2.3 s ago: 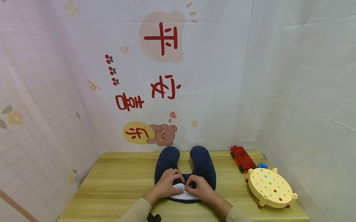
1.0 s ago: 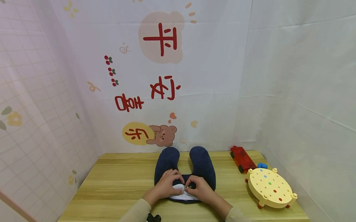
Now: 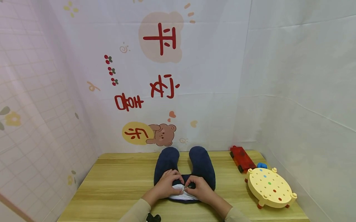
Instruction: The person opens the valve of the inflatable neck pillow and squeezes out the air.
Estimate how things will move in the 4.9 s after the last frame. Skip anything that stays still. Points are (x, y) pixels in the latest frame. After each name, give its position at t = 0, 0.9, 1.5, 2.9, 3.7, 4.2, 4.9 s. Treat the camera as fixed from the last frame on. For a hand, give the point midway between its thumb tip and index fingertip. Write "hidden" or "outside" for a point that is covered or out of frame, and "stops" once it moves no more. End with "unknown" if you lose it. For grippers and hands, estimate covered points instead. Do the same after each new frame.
left hand: (183, 191) (183, 190) (183, 190) (182, 185) (182, 186) (172, 153) (171, 151)

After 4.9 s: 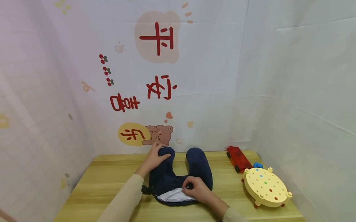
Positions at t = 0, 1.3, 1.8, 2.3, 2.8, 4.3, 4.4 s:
left hand: (168, 152) (173, 164) (168, 174) (170, 175) (175, 188) stops

